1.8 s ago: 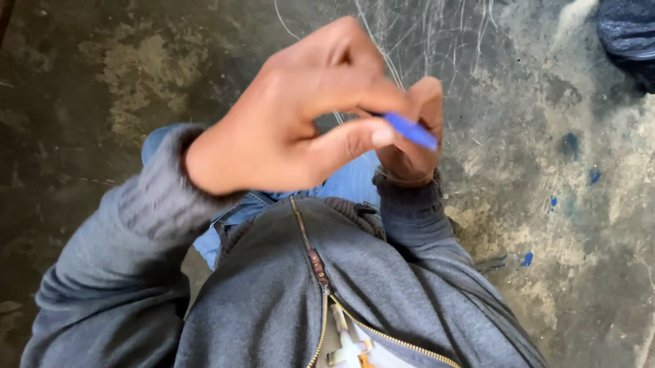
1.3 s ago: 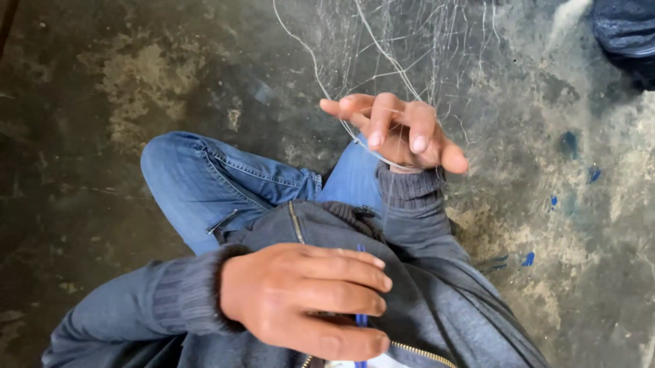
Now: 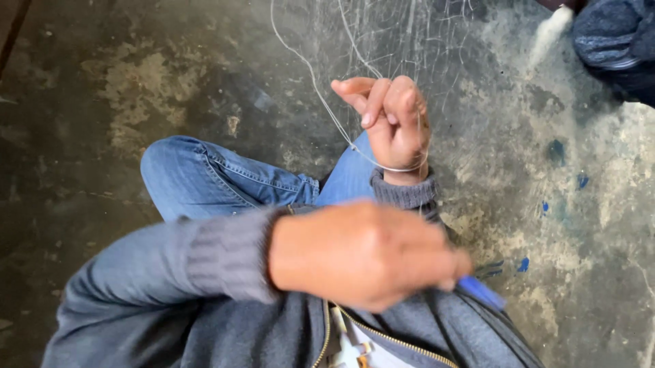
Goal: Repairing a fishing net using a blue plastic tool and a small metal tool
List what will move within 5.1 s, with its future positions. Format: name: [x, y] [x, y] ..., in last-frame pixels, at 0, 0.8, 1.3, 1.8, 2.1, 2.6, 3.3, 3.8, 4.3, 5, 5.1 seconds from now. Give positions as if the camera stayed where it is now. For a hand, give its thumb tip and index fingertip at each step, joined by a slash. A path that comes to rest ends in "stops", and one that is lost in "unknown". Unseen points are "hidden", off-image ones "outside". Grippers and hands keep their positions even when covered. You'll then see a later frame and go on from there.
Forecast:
blue plastic netting needle: [466, 283] [364, 76] [384, 74] [382, 55] [347, 111] [345, 118] [302, 21] hidden hidden [331, 119] [326, 106]
thin white fishing net: [399, 43] [408, 52] [417, 46] [413, 45] [395, 57] [395, 59] [395, 59] [389, 65] [387, 65] [381, 58] [377, 56]
left hand: [433, 264]/[455, 279] [359, 65]/[347, 67] [397, 73]/[406, 65] [312, 27]/[361, 29] [347, 105]/[348, 102] [338, 109]/[350, 111] [327, 36]/[335, 38] unknown
right hand: [410, 95]/[391, 120] [418, 106]/[390, 134] [394, 107]/[378, 124] [421, 141]/[384, 140] [413, 150]/[375, 146] [413, 154]/[377, 151] [419, 152]/[381, 152] [431, 162]/[385, 161] [393, 165]/[377, 155] [367, 151]/[363, 141] [359, 151]/[359, 143]

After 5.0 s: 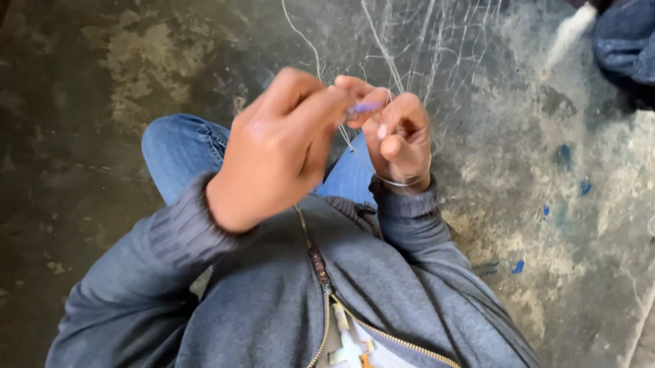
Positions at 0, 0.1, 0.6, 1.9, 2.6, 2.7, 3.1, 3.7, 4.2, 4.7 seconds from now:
blue plastic netting needle: [355, 108] [351, 95] [349, 92] [346, 278] [209, 201] [195, 193] [337, 99] [316, 113] [69, 246] [310, 57]
thin white fishing net: [414, 46] [410, 44] [411, 41] [414, 44] [412, 48] [411, 49] [425, 49] [414, 51] [405, 48] [401, 39]
left hand: [316, 110]/[356, 98] [325, 96]/[360, 89] [355, 88]/[380, 89] [348, 253]/[350, 245] unknown
right hand: [389, 146]/[384, 135] [380, 146]/[380, 136] [427, 103]/[390, 131] [458, 140]/[425, 121] [459, 137]/[426, 131] [458, 139]/[424, 129] [468, 149]/[428, 119] [469, 132]/[426, 95] [472, 130]/[405, 76] [466, 111]/[402, 65]

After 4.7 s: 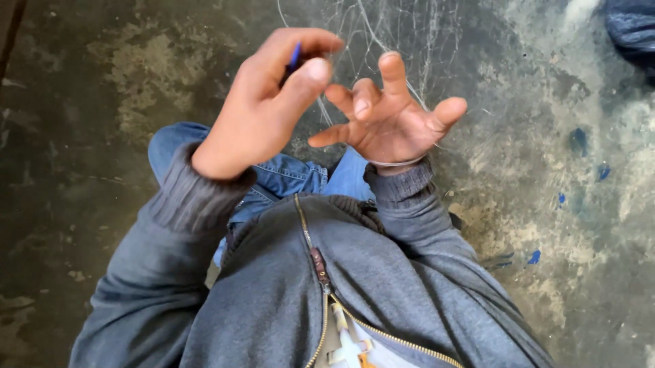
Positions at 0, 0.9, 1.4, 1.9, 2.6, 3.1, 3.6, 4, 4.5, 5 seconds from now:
blue plastic netting needle: [293, 61] [286, 96] [287, 97] [285, 101] [284, 105] [281, 107] [276, 109] [278, 109] [288, 110] [291, 109]
thin white fishing net: [387, 36] [363, 25] [360, 25] [373, 24] [362, 26] [364, 21] [354, 24] [351, 21] [365, 36] [372, 39]
left hand: [321, 66]/[334, 45] [289, 70]/[295, 75] [289, 72]/[295, 77] [286, 76]/[290, 79] [284, 80]/[290, 85] [280, 84]/[287, 86] [275, 87]/[282, 91] [277, 88]/[284, 92] [287, 87]/[294, 90] [291, 83]/[296, 89]
right hand: [460, 104]/[389, 62] [443, 90]/[380, 21] [445, 103]/[370, 28] [454, 103]/[344, 28] [469, 89]/[385, 74] [467, 82]/[339, 19] [445, 69]/[328, 17] [462, 93]/[352, 39] [464, 109]/[389, 68] [462, 114]/[403, 80]

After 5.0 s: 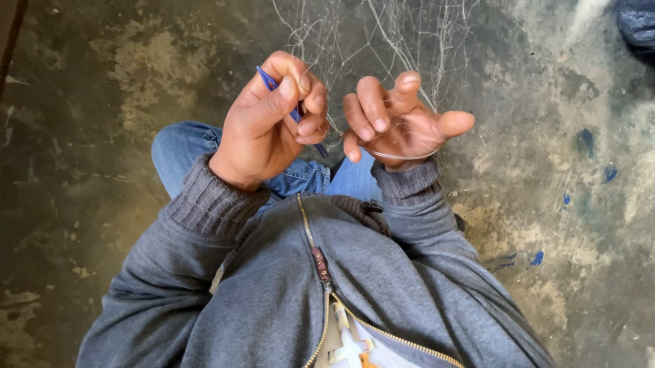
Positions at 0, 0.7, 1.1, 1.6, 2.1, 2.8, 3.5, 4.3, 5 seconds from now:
blue plastic netting needle: [294, 112] [296, 112] [297, 113] [302, 114] [306, 117] [309, 118] [311, 119] [313, 120] [316, 121]
thin white fishing net: [379, 41] [381, 43] [385, 43] [389, 46] [394, 48] [399, 52] [402, 52] [404, 54] [404, 57]
left hand: [293, 86]/[299, 91] [298, 88]/[304, 91] [299, 87]/[304, 92] [306, 90]/[311, 92] [314, 90]/[317, 95] [320, 92]/[324, 97] [321, 91]/[326, 97] [323, 92]/[328, 98] [328, 95]/[331, 100]
right hand: [470, 118]/[410, 84] [473, 126]/[412, 84] [472, 126]/[412, 81] [473, 127]/[425, 91] [471, 136]/[423, 96] [475, 142]/[431, 98] [475, 142]/[433, 99] [466, 158]/[443, 108] [458, 165]/[454, 112]

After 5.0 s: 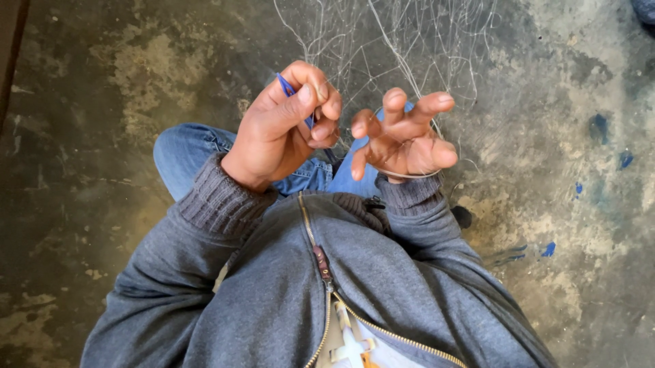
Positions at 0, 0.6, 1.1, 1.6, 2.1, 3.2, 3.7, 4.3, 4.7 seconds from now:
blue plastic netting needle: [308, 119] [308, 119] [313, 116] [261, 77] [316, 276] [393, 332] stops
small metal nail clipper: hidden hidden hidden hidden [231, 215] [231, 215] [236, 210] [254, 165] [283, 141]
thin white fishing net: [391, 49] [392, 49] [401, 47] [420, 50] [413, 53] [407, 47] [410, 39] [404, 44] [413, 43]
left hand: [313, 92]/[317, 97] [313, 92]/[320, 98] [323, 90]/[330, 96] [283, 66]/[308, 60] [334, 296]/[360, 275] [201, 184]/[196, 169] [231, 229]/[229, 210] [247, 189]/[243, 154] [288, 200]/[312, 184]
right hand: [454, 158]/[446, 104] [464, 160]/[433, 112] [472, 158]/[449, 104] [480, 164]/[461, 112] [473, 163]/[448, 113] [479, 149]/[437, 108] [482, 143]/[436, 100] [472, 155]/[421, 106] [479, 170]/[427, 109]

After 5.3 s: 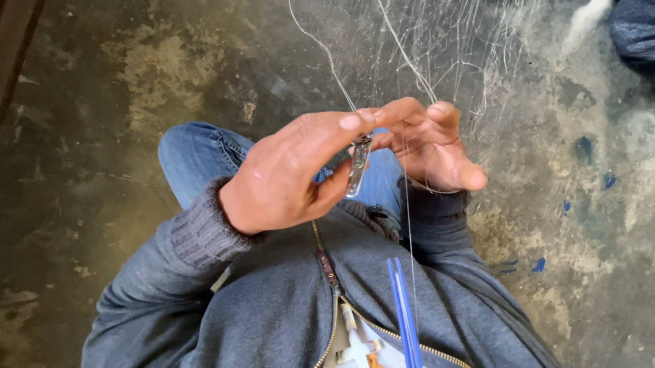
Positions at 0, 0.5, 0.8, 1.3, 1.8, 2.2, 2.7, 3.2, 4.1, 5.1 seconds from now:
small metal nail clipper: [358, 165] [364, 160] [367, 161] [367, 159] [357, 168] [380, 165] [385, 158] [385, 148] [410, 165] [421, 166]
thin white fishing net: [435, 53] [442, 56] [443, 59] [445, 59] [447, 59] [445, 58] [447, 59] [448, 60] [442, 60] [440, 64]
left hand: [341, 157]/[358, 123] [352, 150]/[361, 127] [359, 153]/[363, 137] [350, 153]/[366, 139] [354, 172]/[344, 157] [365, 157]/[377, 136] [365, 148]/[382, 124] [370, 144]/[383, 135] [399, 179]/[414, 159] [407, 169]/[417, 155]
right hand: [481, 179]/[438, 111] [478, 184]/[436, 115] [478, 184]/[438, 115] [477, 185]/[439, 117] [492, 179]/[445, 113] [483, 184]/[439, 113] [480, 181]/[436, 112] [480, 181]/[437, 113] [495, 199]/[449, 108] [486, 202]/[439, 119]

